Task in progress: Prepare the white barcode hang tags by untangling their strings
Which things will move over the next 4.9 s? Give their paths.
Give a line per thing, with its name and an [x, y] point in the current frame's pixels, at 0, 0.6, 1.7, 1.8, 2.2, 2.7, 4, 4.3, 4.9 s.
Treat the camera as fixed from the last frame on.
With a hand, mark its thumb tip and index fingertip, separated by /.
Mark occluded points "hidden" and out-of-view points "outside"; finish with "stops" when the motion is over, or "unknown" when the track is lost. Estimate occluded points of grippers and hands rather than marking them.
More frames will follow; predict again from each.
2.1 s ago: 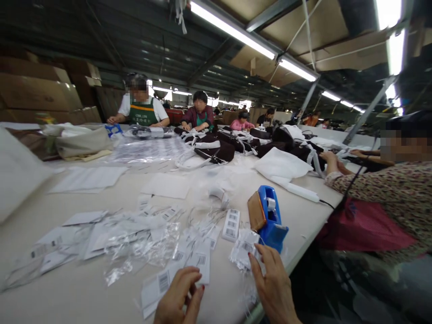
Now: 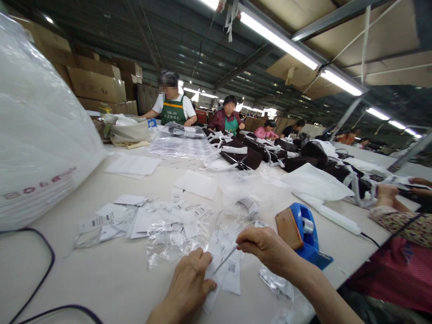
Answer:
white barcode hang tag with string: [211, 277] [215, 284] [233, 318] [230, 313] [155, 230] [157, 230] [177, 240] [186, 250] [195, 258]
small clear plastic sleeve: hidden hidden hidden hidden hidden [203, 230] [209, 251] [211, 251] [212, 250]
left hand: [207, 282]/[212, 269] [214, 287]/[216, 273] outside [234, 320]/[236, 318] [164, 227]/[163, 221] [167, 224]/[166, 225] [185, 235]/[189, 228] [197, 243]/[200, 243] [205, 252]/[209, 249]
right hand: [238, 247]/[235, 250] [239, 250]/[235, 258] [270, 235]/[268, 237] [269, 233]/[268, 237] [227, 231]/[223, 230] [210, 224]/[208, 229] [215, 238]/[215, 247] [214, 247]/[218, 234] [216, 244]/[222, 252]

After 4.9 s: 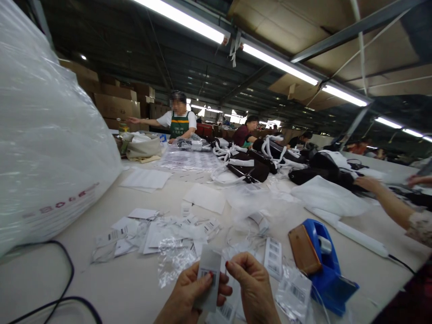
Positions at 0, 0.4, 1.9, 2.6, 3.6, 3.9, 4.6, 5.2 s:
white barcode hang tag with string: [208, 277] [209, 276] [209, 279] [216, 281] outside outside outside [295, 322]
small clear plastic sleeve: [225, 269] [224, 269] [226, 278] [257, 322] outside outside outside outside
left hand: [218, 271]/[221, 269] [218, 271]/[221, 269] [220, 272]/[221, 273] [222, 280]/[219, 261] outside outside outside outside/[304, 323]
right hand: [228, 263]/[234, 272] [231, 260]/[226, 265] [231, 281]/[229, 289] outside outside outside outside outside

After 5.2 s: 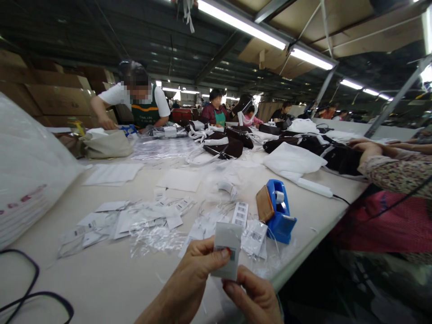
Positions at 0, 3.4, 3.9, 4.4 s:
white barcode hang tag with string: [227, 250] [224, 300] [232, 321] [233, 319]
small clear plastic sleeve: [226, 279] [226, 311] outside outside
left hand: [232, 254]/[235, 250] [223, 256]/[220, 269] [232, 279]/[228, 289] [229, 278]/[228, 286]

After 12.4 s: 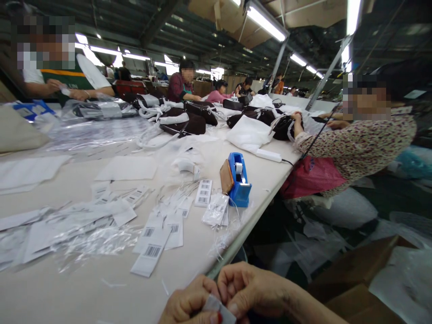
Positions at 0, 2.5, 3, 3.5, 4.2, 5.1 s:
white barcode hang tag with string: [219, 311] [217, 210] stops
white barcode hang tag with string: [151, 254] [151, 254] [151, 254] [154, 240] [144, 239] [94, 268]
small clear plastic sleeve: [220, 315] [217, 213] stops
right hand: [228, 315]/[225, 299] [221, 209]/[226, 201] [169, 219]/[168, 221] [174, 209]/[165, 217] [167, 193]/[166, 197] [152, 185]/[156, 181]

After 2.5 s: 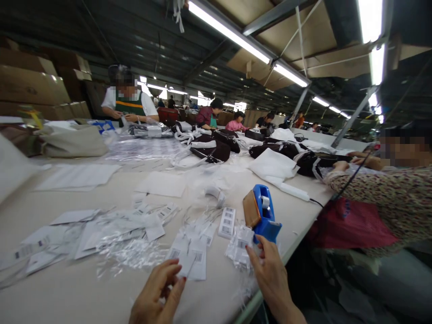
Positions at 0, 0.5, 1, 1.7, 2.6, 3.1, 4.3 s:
white barcode hang tag with string: [182, 265] [182, 265] [181, 263] [177, 261] [155, 283] [160, 276] [163, 269]
left hand: [178, 272]/[178, 264] [175, 271]/[179, 268] [179, 278]/[181, 281] [177, 279]/[182, 279] [176, 300]/[187, 296] [176, 293]/[188, 282] [180, 270]/[189, 257]
right hand: [248, 244]/[253, 236] [195, 244]/[194, 245] [200, 233]/[190, 239] [200, 216]/[198, 220] [202, 211]/[203, 207] [204, 200]/[206, 198] [179, 251]/[187, 259]

